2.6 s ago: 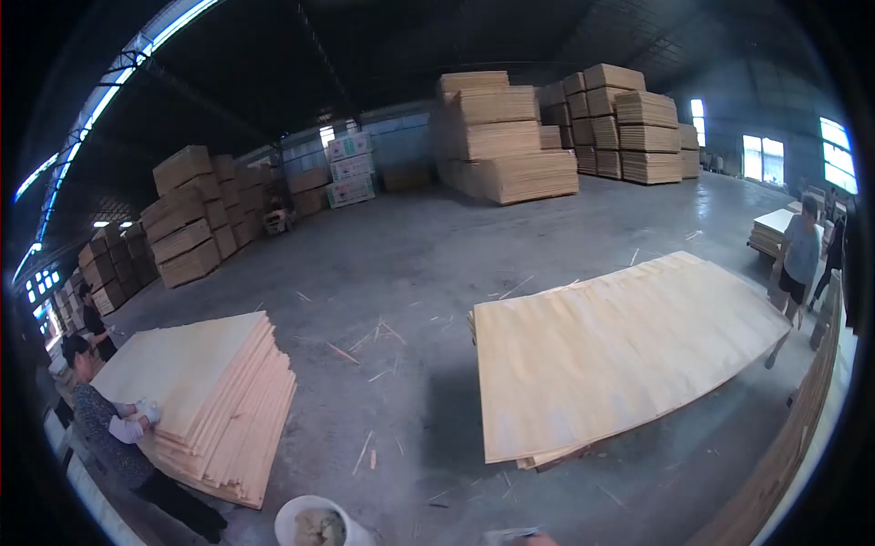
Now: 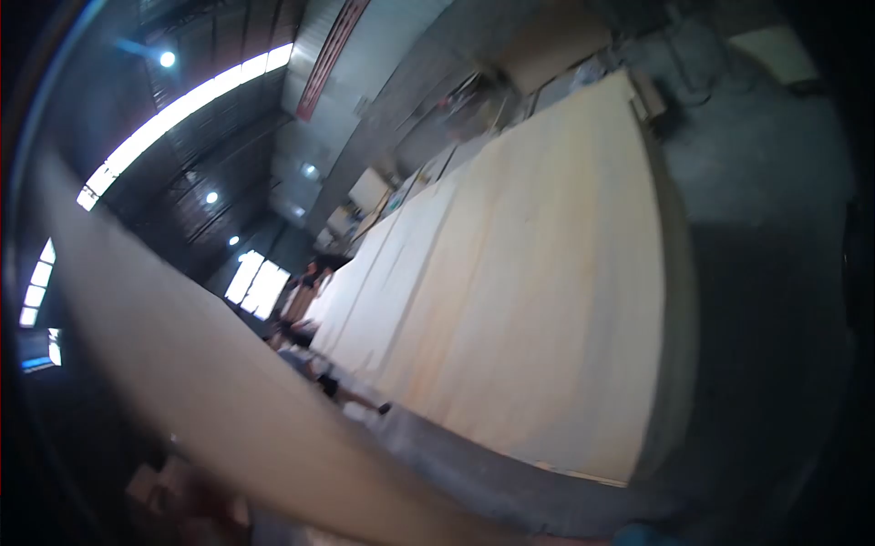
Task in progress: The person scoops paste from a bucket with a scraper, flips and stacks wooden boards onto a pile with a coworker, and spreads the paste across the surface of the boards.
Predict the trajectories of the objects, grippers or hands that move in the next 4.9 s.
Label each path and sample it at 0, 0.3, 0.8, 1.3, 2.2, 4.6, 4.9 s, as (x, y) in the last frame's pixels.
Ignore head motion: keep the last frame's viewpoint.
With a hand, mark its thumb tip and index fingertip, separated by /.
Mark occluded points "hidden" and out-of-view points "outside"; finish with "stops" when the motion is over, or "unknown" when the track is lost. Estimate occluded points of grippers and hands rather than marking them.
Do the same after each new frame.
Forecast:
large thin wooden board: hidden (364, 307) (405, 364) (643, 427) (643, 427) hidden hidden

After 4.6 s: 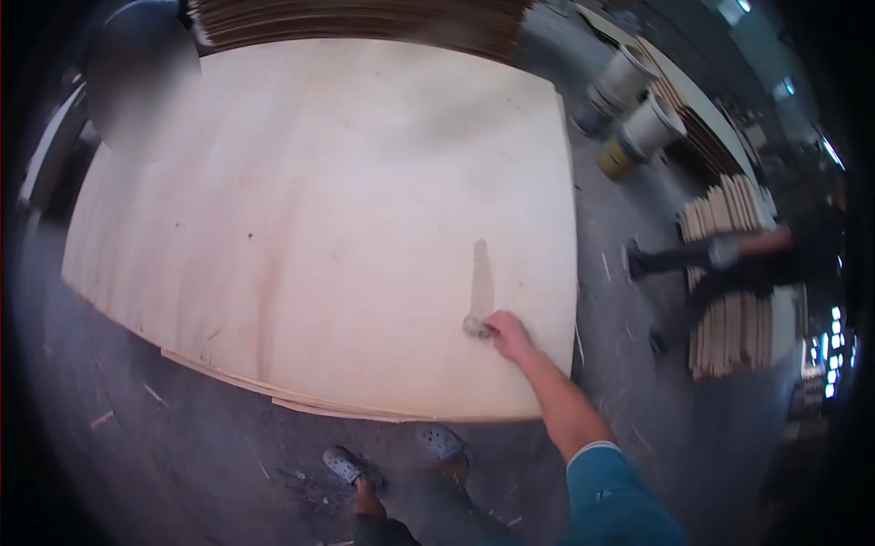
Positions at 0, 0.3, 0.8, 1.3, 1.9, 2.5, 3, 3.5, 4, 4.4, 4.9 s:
paste scraper: (479, 328) (420, 411) (351, 340) (279, 240) (266, 260) (214, 292) (198, 300) (159, 331) (130, 308) (92, 239) (141, 143)
left hand: outside/(322, 545) (219, 402)/(211, 389) (229, 346)/(208, 319) (199, 239)/(183, 215) (194, 236)/(183, 212) (150, 278)/(138, 250) (147, 274)/(135, 248) (109, 290)/(107, 263) (106, 291)/(105, 266) (93, 221)/(89, 210) (93, 223)/(90, 212)
right hand: (491, 331)/(484, 324) (428, 420)/(429, 408) (366, 359)/(360, 338) (278, 242)/(283, 245) (274, 274)/(266, 256) (209, 296)/(209, 309) (202, 312)/(199, 296) (155, 334)/(160, 334) (127, 320)/(130, 312) (90, 242)/(93, 239) (140, 146)/(142, 142)

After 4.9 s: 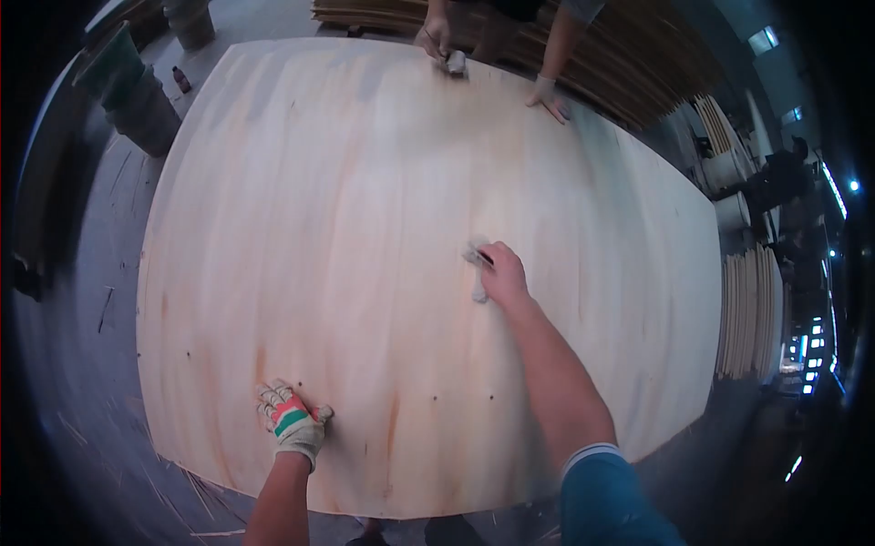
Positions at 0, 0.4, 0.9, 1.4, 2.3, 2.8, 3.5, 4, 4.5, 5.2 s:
paste scraper: (480, 255) (451, 490) (374, 518) (221, 417) (183, 470) (196, 469) (140, 401) (161, 450) (155, 214) (168, 127)
left hand: (324, 414)/(273, 382) (320, 427)/(285, 395) (222, 455)/(185, 425) (209, 471)/(189, 438) (116, 428)/(113, 409) (188, 325)/(212, 290) (187, 316)/(211, 296) (252, 188)/(276, 191) (233, 201)/(276, 190) (223, 117)/(239, 124)
right hand: (488, 266)/(482, 253) (460, 500)/(454, 487) (373, 525)/(372, 522) (222, 426)/(224, 408) (185, 481)/(186, 469) (189, 475)/(198, 478) (137, 397)/(143, 400) (154, 448)/(159, 449) (141, 207)/(146, 217) (157, 127)/(162, 134)

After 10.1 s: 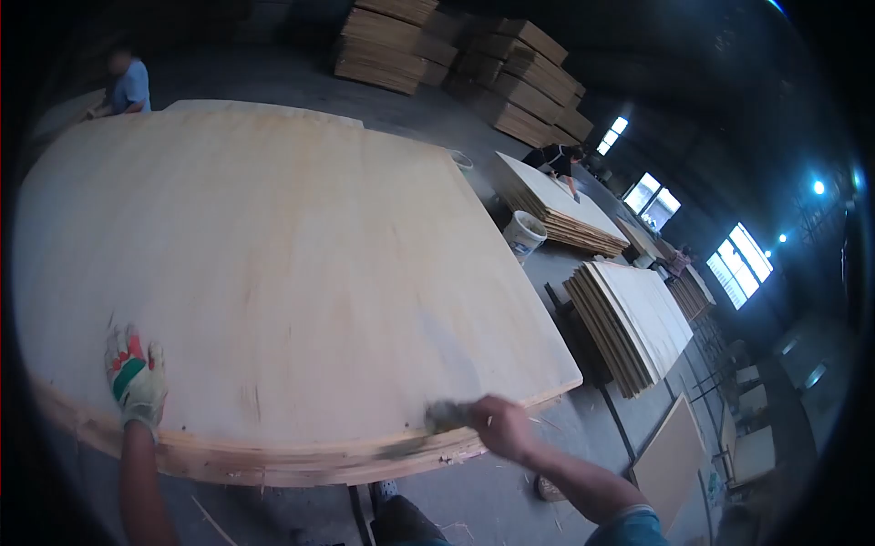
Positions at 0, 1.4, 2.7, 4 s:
paste scraper: (454, 415) (287, 220) (101, 342) hidden
left hand: (150, 351)/(128, 330) (83, 321)/(68, 299) unknown
right hand: (477, 415)/(466, 403) (293, 222)/(287, 223) (101, 350)/(104, 345) unknown

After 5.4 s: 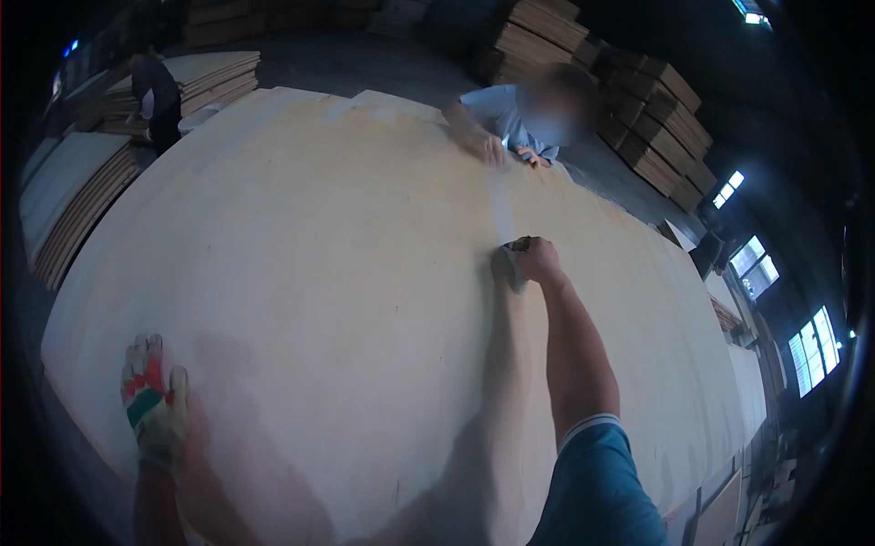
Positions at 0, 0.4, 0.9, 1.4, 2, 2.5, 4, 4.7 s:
paste scraper: (513, 255) (516, 477) outside outside (166, 524) (105, 463) hidden (51, 343)
left hand: (174, 375)/(152, 343) (169, 374)/(145, 343) (109, 386)/(96, 353) (98, 376)/(86, 343) (63, 326)/(55, 298) (54, 326)/(50, 299) (45, 312)/(48, 287) (43, 316)/(43, 292)
right hand: (521, 256)/(520, 250) (532, 480)/(523, 470) outside outside (168, 530)/(171, 522) (110, 479)/(104, 460) unknown

